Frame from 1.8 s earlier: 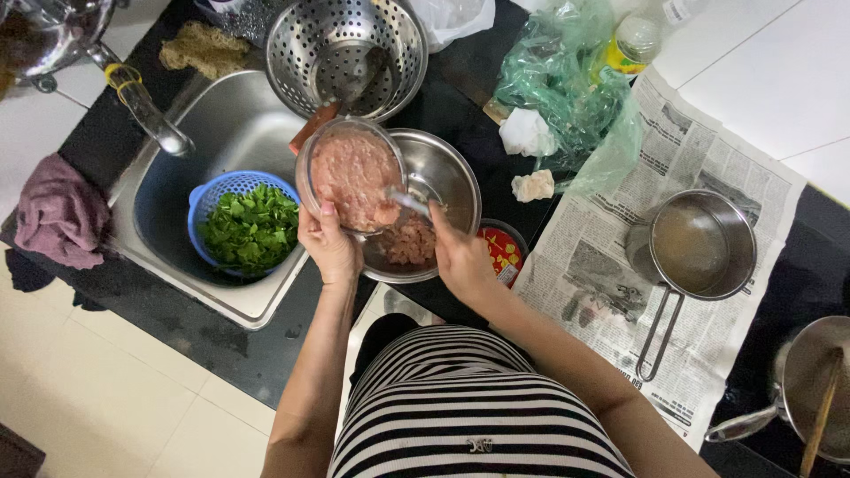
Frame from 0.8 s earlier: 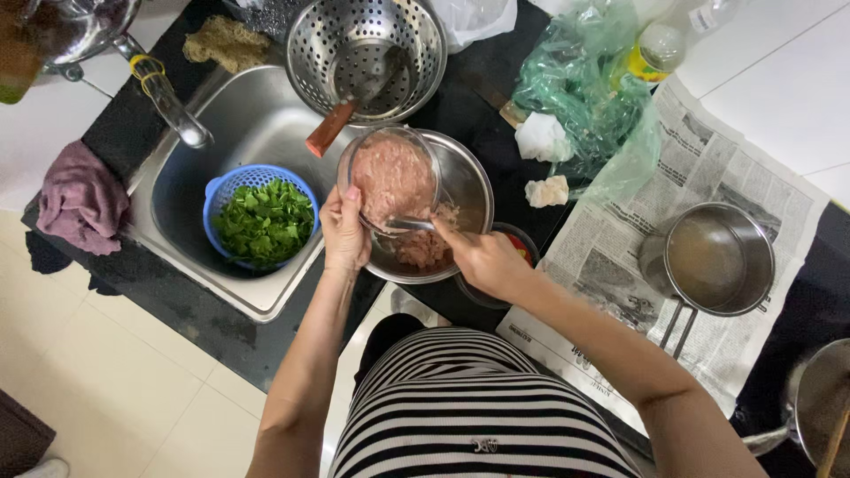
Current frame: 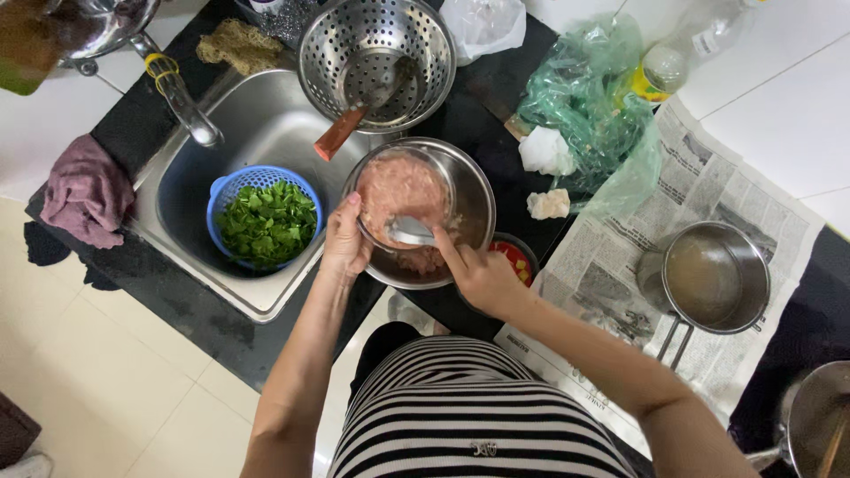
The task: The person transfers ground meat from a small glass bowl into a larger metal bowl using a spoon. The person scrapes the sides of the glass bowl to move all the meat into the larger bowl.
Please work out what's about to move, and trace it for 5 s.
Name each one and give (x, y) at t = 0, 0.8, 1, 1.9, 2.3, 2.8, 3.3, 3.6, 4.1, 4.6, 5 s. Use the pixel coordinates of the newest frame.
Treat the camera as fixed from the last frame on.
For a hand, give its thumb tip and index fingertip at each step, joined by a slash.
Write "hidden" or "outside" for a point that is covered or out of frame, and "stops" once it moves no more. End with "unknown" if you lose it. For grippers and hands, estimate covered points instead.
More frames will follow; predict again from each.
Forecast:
small glass bowl of ground meat: (404, 197) (378, 198) (386, 207) (409, 203) (402, 182) (396, 193) (404, 198) (412, 205) (419, 223) (407, 218) (396, 204)
metal spoon: (425, 236) (449, 207) (464, 204) (471, 166) (475, 165) (442, 185) (415, 194) (417, 205) (419, 223) (442, 197) (424, 234)
left hand: (354, 195)/(372, 190) (341, 206)/(350, 193) (328, 204)/(357, 196) (326, 173)/(376, 172) (393, 232)/(371, 193) (401, 245)/(369, 199) (391, 238)/(373, 196) (402, 249)/(382, 202) (395, 256)/(389, 220) (379, 253)/(371, 209) (375, 236)/(363, 201)
right hand: (458, 259)/(439, 226) (484, 229)/(469, 201) (490, 222)/(475, 198) (467, 194)/(462, 173) (468, 196)/(465, 167) (454, 199)/(452, 157) (457, 241)/(449, 189) (453, 223)/(461, 171) (459, 263)/(441, 218) (476, 235)/(468, 191) (452, 265)/(444, 228)

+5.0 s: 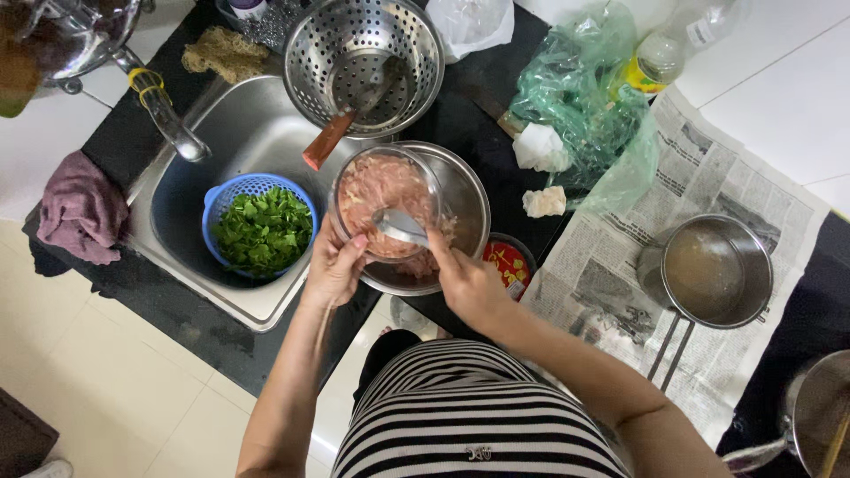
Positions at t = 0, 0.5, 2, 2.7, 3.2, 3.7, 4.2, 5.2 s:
small glass bowl of ground meat: (385, 202) (397, 216) (379, 194) (366, 186) (367, 184) (390, 199) (399, 207) (367, 184)
metal spoon: (414, 232) (392, 215) (414, 237) (410, 234) (409, 236) (378, 209) (403, 256) (438, 203)
left hand: (364, 236)/(352, 200) (376, 243)/(371, 209) (357, 225)/(348, 195) (346, 224)/(337, 193) (347, 218)/(335, 187) (346, 221)/(360, 192) (357, 215)/(370, 189) (348, 219)/(335, 177)
right hand: (445, 262)/(434, 226) (440, 247)/(411, 205) (442, 270)/(437, 239) (439, 256)/(431, 227) (440, 253)/(429, 233) (428, 231)/(395, 205) (453, 259)/(411, 254) (462, 218)/(451, 198)

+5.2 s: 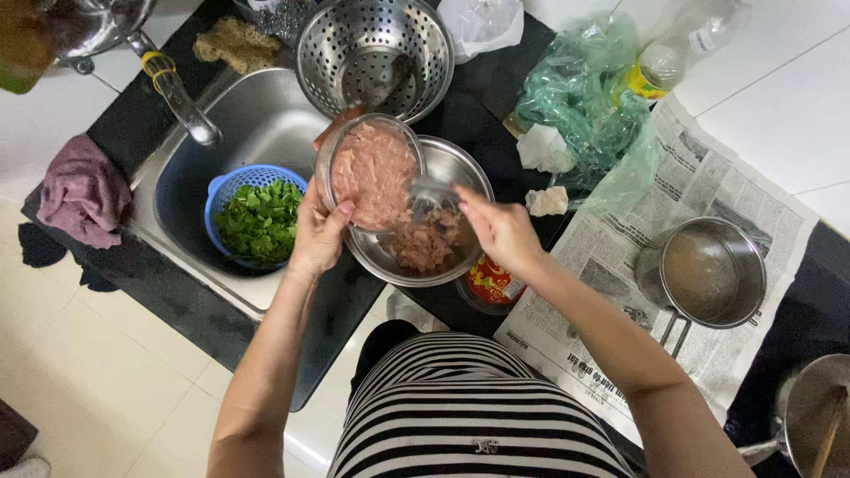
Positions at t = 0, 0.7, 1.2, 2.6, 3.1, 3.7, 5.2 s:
small glass bowl of ground meat: (371, 173) (366, 160) (376, 172) (367, 170) (335, 157) (361, 166) (414, 211)
metal spoon: (440, 194) (416, 215) (423, 219) (443, 183) (408, 210) (427, 194) (408, 187)
left hand: (351, 205)/(339, 165) (355, 198)/(331, 161) (361, 208)/(341, 167) (370, 215)/(333, 173) (355, 203)/(303, 178) (368, 207)/(326, 183) (368, 200)/(387, 184)
right hand: (463, 209)/(453, 190) (434, 229)/(430, 206) (475, 235)/(435, 200) (470, 202)/(466, 168) (447, 234)/(442, 200) (459, 220)/(449, 184) (448, 195)/(424, 167)

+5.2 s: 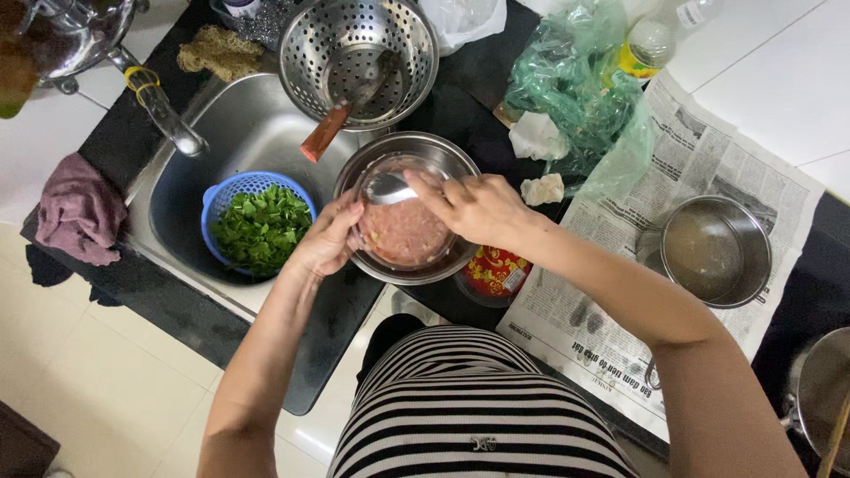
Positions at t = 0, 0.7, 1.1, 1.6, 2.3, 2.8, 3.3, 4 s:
small glass bowl of ground meat: (405, 214) (414, 200) (401, 186) (388, 173) (372, 172) stops
metal spoon: (396, 190) (425, 243) (414, 199) (412, 222) (439, 191) (421, 212) (440, 192) (435, 207)
left hand: (358, 205)/(377, 188) (371, 198)/(387, 178) (356, 191)/(368, 175) (356, 192)/(356, 168) (348, 198)/(341, 162) (331, 189)/(341, 173) (347, 193)/(337, 159) (341, 192)/(343, 167)
right hand: (437, 195)/(410, 170) (468, 243)/(434, 236) (453, 213)/(434, 184) (461, 225)/(427, 206) (490, 211)/(460, 172) (463, 223)/(440, 193) (486, 211)/(461, 180) (501, 214)/(450, 187)

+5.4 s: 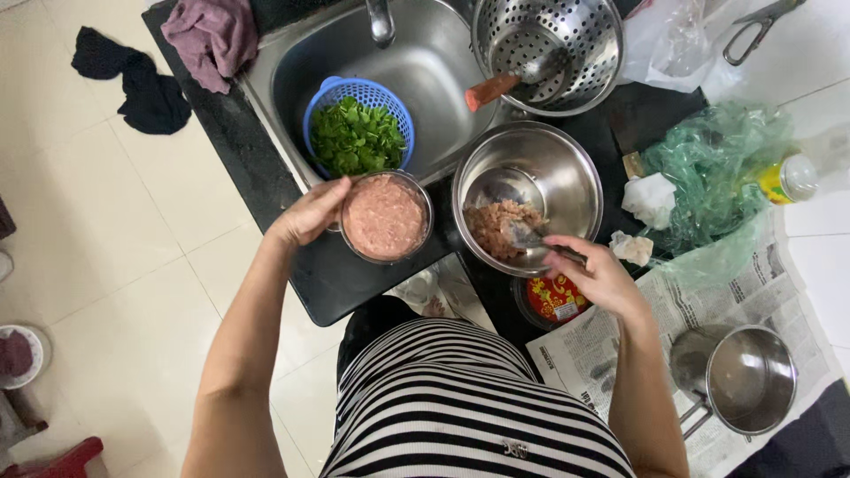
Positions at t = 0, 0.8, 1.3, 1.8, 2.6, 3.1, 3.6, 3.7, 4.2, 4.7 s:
small glass bowl of ground meat: (385, 216) (387, 210) (364, 226) (413, 204) (529, 226) (532, 216) (539, 219) (538, 216) (528, 202) (535, 204)
metal spoon: (547, 244) (549, 226) (557, 228) (623, 225) (592, 203) (568, 224) (570, 205) (562, 201) (584, 204) (572, 189)
left hand: (345, 180)/(364, 182) (353, 231)/(343, 238) (333, 244)/(342, 247) (372, 235)/(372, 190) (505, 238)/(501, 201) (506, 224)/(504, 196) (522, 230)/(521, 199) (518, 221)/(517, 195) (508, 210)/(504, 180) (521, 218)/(512, 182)
right hand: (553, 261)/(544, 240) (559, 217)/(553, 221) (569, 216)/(560, 225) (659, 208)/(623, 226) (613, 196)/(600, 209) (569, 225)/(576, 237) (560, 217)/(575, 219) (547, 224)/(560, 231) (592, 197)/(600, 208) (572, 193)/(579, 195)

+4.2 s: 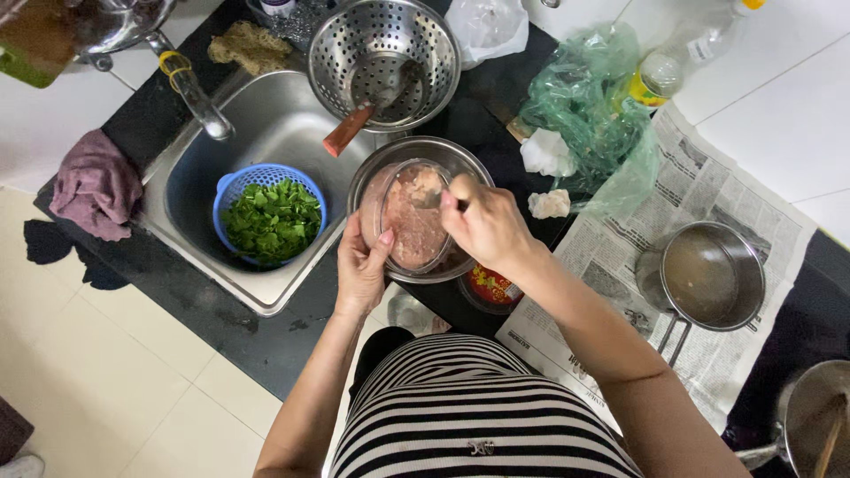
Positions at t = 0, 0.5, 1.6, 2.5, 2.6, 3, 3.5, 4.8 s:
small glass bowl of ground meat: (406, 216) (414, 215) (344, 225) (378, 220) (376, 219) (378, 211) (396, 224) (420, 252)
metal spoon: (440, 200) (425, 193) (441, 218) (421, 188) (419, 185) (430, 202) (415, 187) (442, 214)
left hand: (389, 232)/(379, 206) (405, 234)/(386, 205) (309, 242)/(310, 227) (341, 226)/(346, 208) (334, 224)/(344, 207) (333, 222)/(339, 206) (353, 228)/(359, 211) (373, 224)/(394, 222)
right hand: (443, 192)/(455, 198) (426, 196)/(433, 194) (455, 240)/(443, 220) (434, 204)/(423, 192) (445, 197)/(431, 186) (442, 237)/(436, 209) (429, 220)/(417, 196) (467, 244)/(455, 225)

